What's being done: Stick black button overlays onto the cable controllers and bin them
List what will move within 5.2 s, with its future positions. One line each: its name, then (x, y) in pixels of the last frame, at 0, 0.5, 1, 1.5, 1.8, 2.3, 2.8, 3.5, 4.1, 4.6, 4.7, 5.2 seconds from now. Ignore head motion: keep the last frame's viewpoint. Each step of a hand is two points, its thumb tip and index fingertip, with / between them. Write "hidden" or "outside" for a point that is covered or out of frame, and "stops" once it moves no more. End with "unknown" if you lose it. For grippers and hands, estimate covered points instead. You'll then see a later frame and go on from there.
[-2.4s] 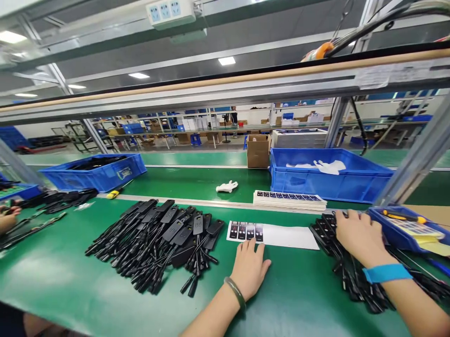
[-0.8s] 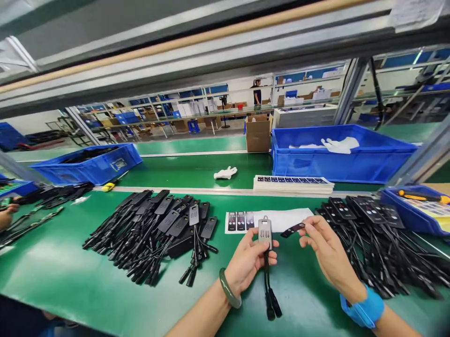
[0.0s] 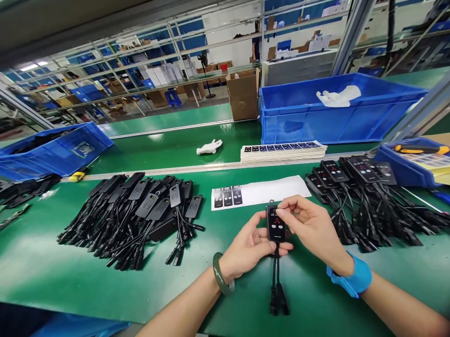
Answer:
black button overlay: (277, 225) (279, 226) (278, 225) (266, 218) (263, 216) (269, 208) hidden hidden hidden hidden hidden hidden
black button overlay: (237, 195) (237, 195) (237, 195) (237, 195) (237, 195) (237, 195) (237, 195) (253, 204) (270, 206) (273, 221) stops
black cable controller: (276, 227) (277, 227) (277, 226) (266, 219) (263, 218) (269, 210) hidden hidden hidden hidden hidden hidden
black cable controller: (175, 196) (175, 196) (175, 196) (175, 196) (175, 196) (175, 196) (175, 196) (202, 196) (230, 196) (267, 222) (268, 223) (270, 224)
left hand: (285, 243)/(278, 218) (286, 239)/(278, 218) (287, 239)/(279, 219) (267, 230)/(267, 215) (263, 217)/(265, 210) (265, 215)/(266, 200) (238, 220)/(248, 211) (189, 199)/(191, 189) (239, 201)/(236, 200) (277, 243)/(272, 217) (279, 245)/(273, 219) (279, 243)/(275, 219)
right hand: (278, 211)/(279, 212) (276, 211)/(279, 212) (276, 210)/(279, 208) (264, 230)/(262, 205) (266, 223)/(258, 203) (272, 217)/(267, 192) (303, 176)/(293, 170) (263, 199)/(263, 200) (283, 199)/(281, 202) (276, 204)/(281, 207) (272, 208)/(277, 209) (270, 210)/(274, 211)

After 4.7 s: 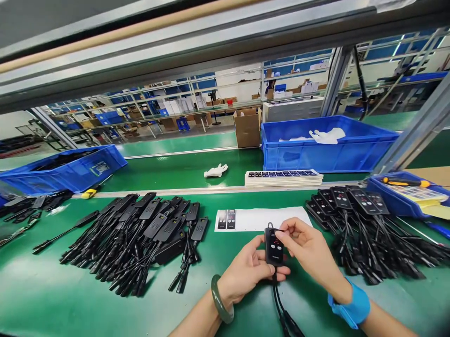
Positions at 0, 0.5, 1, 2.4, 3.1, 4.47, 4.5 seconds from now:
left hand: (284, 270)/(278, 244) (285, 268)/(280, 244) (292, 275)/(284, 250) (288, 265)/(280, 245) (277, 251)/(276, 241) (280, 261)/(274, 232) (281, 263)/(274, 232)
right hand: (277, 232)/(281, 234) (275, 234)/(278, 235) (282, 230)/(286, 232) (276, 234)/(281, 235) (272, 238)/(272, 223) (362, 196)/(361, 190) (364, 196)/(363, 190)

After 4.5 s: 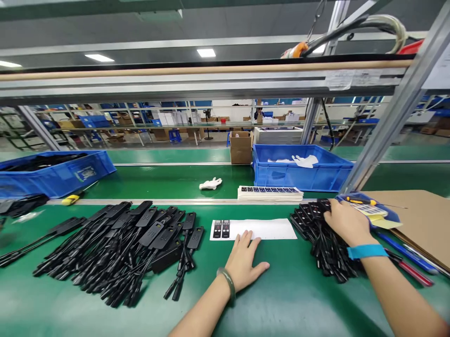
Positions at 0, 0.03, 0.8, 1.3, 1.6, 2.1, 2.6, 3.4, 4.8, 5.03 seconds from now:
black button overlay: (226, 229) (226, 229) (226, 229) (257, 240) (264, 238) (268, 252) (266, 252) (267, 253) (332, 197) hidden
black cable controller: hidden hidden hidden hidden (226, 225) (265, 250) (266, 251) (267, 252) (333, 198) hidden
left hand: (269, 265)/(264, 239) (270, 266)/(265, 240) (279, 280)/(269, 241) (193, 225)/(181, 214) (230, 230)/(227, 223) (273, 265)/(265, 245) (274, 263)/(268, 246) (276, 264)/(268, 250) (268, 264)/(261, 238) (271, 266)/(262, 240)
right hand: (330, 209)/(330, 205) (332, 210)/(331, 205) (229, 224)/(228, 229) (267, 235)/(267, 237) (273, 230)/(274, 235) (270, 234)/(272, 237) (269, 238)/(270, 240) (267, 238)/(271, 231) (334, 202)/(333, 194) (349, 208)/(342, 206)

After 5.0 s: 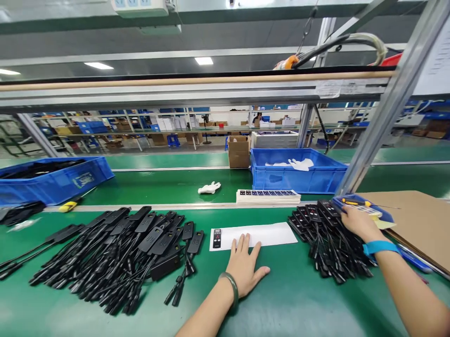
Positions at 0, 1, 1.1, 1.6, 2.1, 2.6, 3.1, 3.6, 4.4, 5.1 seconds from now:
black button overlay: (217, 239) (234, 224) (250, 230) (269, 233) (270, 235) (266, 254) (266, 257) (267, 258) (266, 256) (259, 250)
black cable controller: (195, 242) (195, 242) (200, 241) (224, 232) (252, 248) (264, 256) (264, 257) (265, 258) (265, 256) (259, 251)
left hand: (271, 268)/(261, 242) (239, 244)/(238, 227) (209, 234)/(211, 228) (233, 228)/(226, 233) (261, 255)/(256, 239) (271, 276)/(263, 241) (273, 273)/(265, 243) (273, 273)/(265, 242) (265, 254)/(264, 240) (264, 247)/(258, 239)
right hand: (345, 209)/(339, 208) (245, 217)/(242, 219) (260, 221)/(258, 223) (279, 226)/(277, 229) (279, 226)/(279, 230) (267, 240)/(267, 243) (264, 244)/(264, 245) (265, 245)/(265, 242) (264, 244)/(265, 240) (261, 248)/(252, 235)

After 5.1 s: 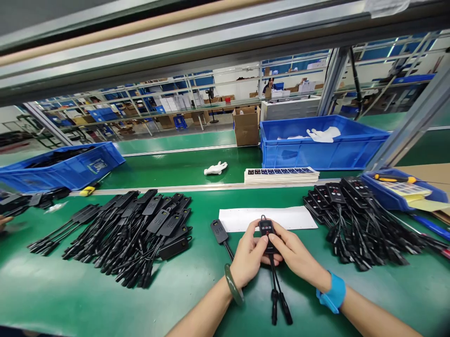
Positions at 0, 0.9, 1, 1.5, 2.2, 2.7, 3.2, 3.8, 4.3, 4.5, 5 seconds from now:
black cable controller: (219, 231) (219, 231) (219, 231) (219, 231) (198, 225) stops
white backing strip: (267, 217) (267, 217) (267, 217) (257, 205) (312, 136) stops
white sheet of black overlays: (281, 171) (281, 171) (281, 171) (281, 171) (280, 172) (267, 179) (276, 269) (288, 303) (282, 291) (279, 290) (275, 287)
left hand: (273, 234)/(266, 222) (277, 252)/(269, 229) (277, 252)/(269, 229) (279, 249)/(265, 219) (208, 225)/(214, 208) (224, 208)/(221, 200) (220, 293)/(225, 295) (221, 330)/(226, 320) (240, 313)/(232, 311) (254, 314)/(241, 301) (261, 309)/(249, 301)
right hand: (269, 233)/(259, 218) (367, 184)/(358, 175) (341, 184)/(333, 174) (269, 203)/(272, 201) (259, 165)/(263, 166) (258, 187)/(250, 185) (244, 290)/(240, 289) (249, 321)/outside (260, 314)/(262, 324) (260, 302)/(266, 318) (274, 303)/(278, 314)

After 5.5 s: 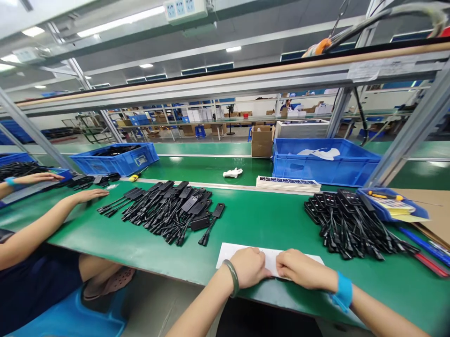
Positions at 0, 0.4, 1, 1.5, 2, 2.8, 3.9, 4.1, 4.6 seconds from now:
white sheet of black overlays: (271, 262) (269, 261) (272, 255) (269, 255) (266, 257) (276, 252) (264, 248) (263, 244) (257, 209)
left hand: (271, 273)/(262, 266) (277, 270)/(270, 266) (289, 266)/(278, 261) (288, 265)/(278, 258) (287, 264)/(275, 257) (271, 258)/(268, 254) (228, 245)/(230, 244) (229, 235)/(229, 236) (224, 213)/(221, 208)
right hand: (282, 270)/(283, 279) (293, 268)/(290, 276) (299, 272)/(295, 275) (302, 260)/(299, 265) (307, 257)/(308, 264) (304, 250)/(308, 258) (307, 246)/(311, 254) (307, 237)/(308, 245) (297, 204)/(294, 205)

